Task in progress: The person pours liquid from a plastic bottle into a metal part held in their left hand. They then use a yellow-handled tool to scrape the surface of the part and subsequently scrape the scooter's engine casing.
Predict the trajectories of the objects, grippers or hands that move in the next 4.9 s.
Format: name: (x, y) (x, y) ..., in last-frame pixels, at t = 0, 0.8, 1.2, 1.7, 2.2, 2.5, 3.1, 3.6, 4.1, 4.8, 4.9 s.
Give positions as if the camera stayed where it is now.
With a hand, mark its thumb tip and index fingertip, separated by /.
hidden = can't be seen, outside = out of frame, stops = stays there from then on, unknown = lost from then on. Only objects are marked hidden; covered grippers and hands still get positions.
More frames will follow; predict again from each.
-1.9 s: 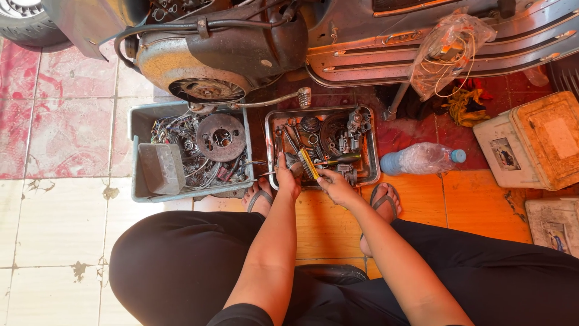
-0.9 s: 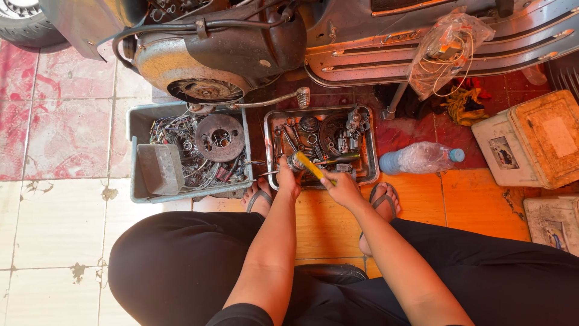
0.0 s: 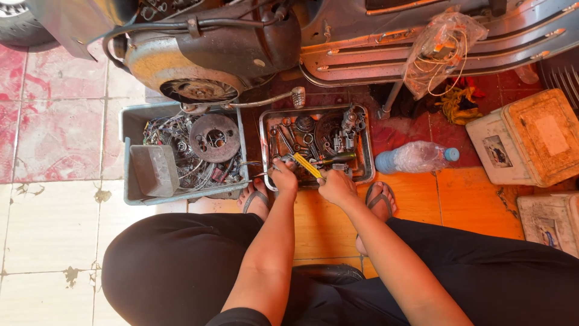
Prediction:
yellow-handled wire brush: (310, 168) (311, 160) (311, 163) (308, 160) (304, 168) (309, 167) (313, 164) (321, 161) (316, 168) (311, 163) (309, 161)
silver metal piston: (288, 163) (296, 160) (297, 162) (299, 167) (290, 166) (297, 166) (305, 170) (305, 169) (298, 163) (303, 169) (302, 169)
left hand: (282, 159)/(287, 167) (292, 153)/(303, 162) (294, 161)/(292, 161) (300, 165)/(293, 160) (286, 162)/(295, 170) (291, 161)/(304, 169) (305, 165)/(309, 178) (293, 161)/(300, 172) (292, 160)/(305, 166) (302, 174)/(297, 165) (301, 168)/(292, 165)
right hand: (320, 182)/(320, 173) (320, 174)/(321, 166) (318, 177)/(320, 167) (314, 176)/(316, 168) (312, 184)/(315, 175) (314, 183)/(317, 175) (320, 180)/(322, 171) (326, 171)/(328, 166) (321, 178)/(324, 177) (311, 177)/(316, 175) (314, 172)/(317, 171)

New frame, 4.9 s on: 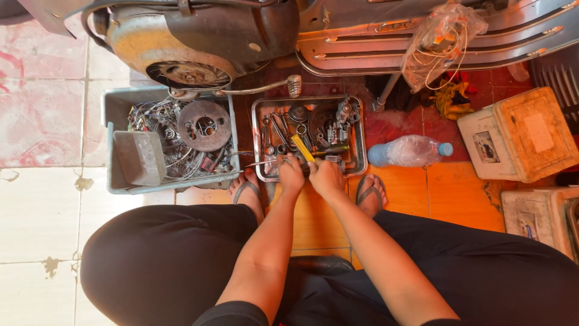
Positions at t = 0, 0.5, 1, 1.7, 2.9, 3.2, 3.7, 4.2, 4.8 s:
yellow-handled wire brush: (306, 152) (303, 159) (308, 151) (304, 148) (302, 157) (304, 160) (307, 155) (307, 159) (318, 146)
left hand: (295, 159)/(286, 155) (291, 159)/(286, 157) (300, 162)/(297, 165) (295, 158)/(291, 159) (291, 154)/(285, 153) (288, 159)/(286, 158) (301, 165)/(294, 162) (295, 158)/(290, 158) (295, 157)/(304, 165)
right hand: (311, 164)/(313, 163) (305, 172)/(308, 170) (312, 163)/(315, 162) (307, 161)/(309, 160) (304, 171)/(310, 169) (308, 173)/(314, 170) (312, 169)/(315, 167) (308, 172)/(313, 171) (320, 157)/(320, 155)

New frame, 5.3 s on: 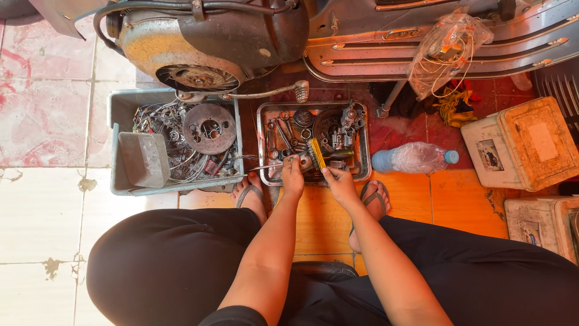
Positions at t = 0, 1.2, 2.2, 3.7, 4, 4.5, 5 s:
yellow-handled wire brush: (320, 159) (329, 155) (315, 168) (315, 168) (323, 162) (329, 162) (334, 162)
silver metal piston: (304, 162) (310, 167) (305, 168) (302, 170) (307, 168) (312, 172) (317, 175)
left hand: (298, 157)/(300, 161) (325, 178)/(306, 163) (317, 175)/(302, 164) (299, 181)/(293, 170) (311, 179)/(297, 163) (315, 183)/(306, 164) (323, 188)/(314, 167)
right hand: (324, 168)/(325, 167) (331, 164)/(331, 164) (321, 175)/(326, 174) (321, 174)/(331, 179) (323, 170)/(324, 178) (315, 174)/(321, 167) (318, 173)/(327, 168)

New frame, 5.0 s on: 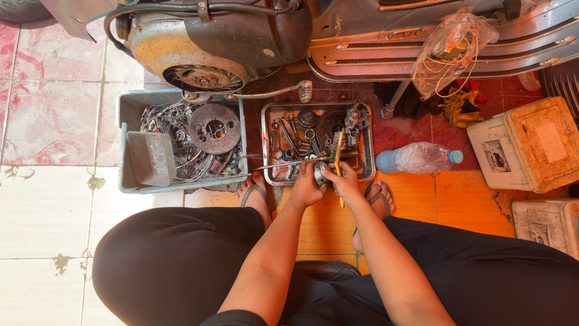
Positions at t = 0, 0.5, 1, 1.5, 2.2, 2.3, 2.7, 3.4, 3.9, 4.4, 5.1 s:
yellow-handled wire brush: (337, 160) (309, 167) (304, 167) (300, 163) (301, 164) (304, 162) (303, 160) (324, 143) (373, 89) (377, 84) (369, 82)
silver metal piston: (320, 173) (297, 164) (298, 170) (296, 167) (294, 164) (299, 167) (298, 168) (307, 148) (323, 83) (332, 97) (329, 82)
left hand: (326, 186)/(318, 164) (307, 174)/(292, 165) (306, 176)/(294, 170) (307, 173)/(293, 168) (302, 168)/(292, 164) (308, 172)/(296, 167) (301, 172)/(294, 168) (320, 161)/(299, 151) (334, 115)/(320, 71) (343, 131)/(327, 96) (344, 103)/(321, 76)
right hand: (322, 171)/(330, 166) (320, 178)/(314, 165) (311, 189)/(313, 170) (307, 184)/(310, 167) (309, 188)/(312, 168) (311, 184)/(314, 165) (312, 181)/(313, 165) (336, 153)/(339, 151) (397, 88)/(395, 81) (388, 82)/(389, 90) (390, 108)/(386, 95)

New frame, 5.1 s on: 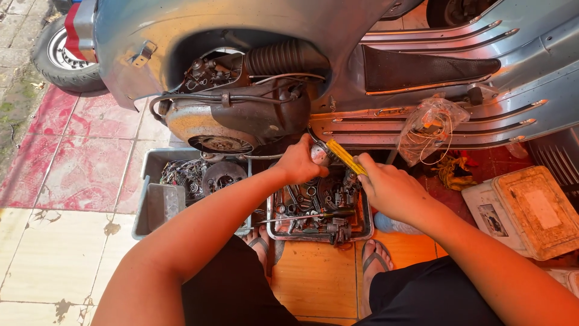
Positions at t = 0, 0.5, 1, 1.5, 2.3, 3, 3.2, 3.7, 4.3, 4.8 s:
yellow-handled wire brush: (347, 159) (342, 158) (344, 148) (350, 149) (350, 156) (342, 138) (344, 149) (346, 146) (349, 142) (361, 161)
silver metal piston: (320, 154) (324, 156) (337, 166) (339, 164) (333, 154) (331, 151) (331, 151) (332, 147) (326, 143) (320, 147)
left hand: (332, 172)/(314, 149) (326, 173)/(314, 157) (342, 184)/(328, 169) (345, 177)/(331, 166) (340, 171)/(322, 152) (342, 168)/(326, 154) (344, 173)/(332, 156) (352, 167)/(335, 157) (341, 164)/(324, 152) (334, 172)/(335, 153)
right hand: (364, 180)/(361, 169) (364, 187)/(352, 166) (361, 181)/(353, 158) (365, 179)/(358, 160) (366, 191)/(358, 169) (358, 172)/(349, 151) (360, 183)/(352, 162) (364, 180)/(354, 158) (369, 180)/(357, 153) (381, 170)/(372, 153)

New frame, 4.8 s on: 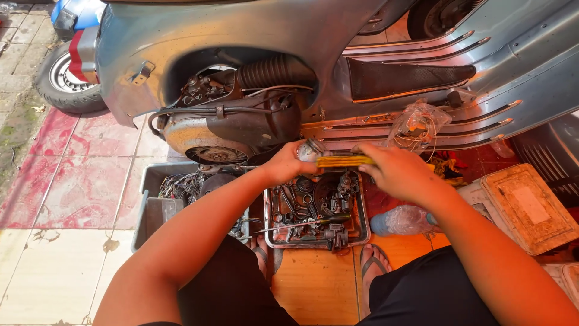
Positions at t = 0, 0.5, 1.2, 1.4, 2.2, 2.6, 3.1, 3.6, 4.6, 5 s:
yellow-handled wire brush: (348, 161) (357, 150) (352, 157) (350, 151) (340, 151) (323, 146) (324, 150) (330, 151) (325, 145) (318, 138)
silver metal piston: (310, 151) (316, 152) (316, 152) (320, 153) (318, 154) (318, 159) (315, 157) (315, 154) (315, 153) (324, 161)
left hand: (325, 173)/(325, 156) (332, 173)/(328, 161) (331, 172)/(330, 158) (334, 170)/(326, 158) (334, 169)/(320, 159) (333, 177)/(318, 158) (330, 177)/(324, 167) (329, 170)/(322, 164) (333, 170)/(327, 166) (342, 180)/(333, 172)
right hand: (367, 168)/(358, 154) (363, 155)/(365, 148) (355, 161)/(356, 159) (355, 156)/(355, 160) (353, 168)/(343, 149) (343, 174)/(331, 153) (349, 183)/(330, 156) (356, 182)/(339, 158) (348, 171)/(337, 155) (338, 165)/(330, 151)

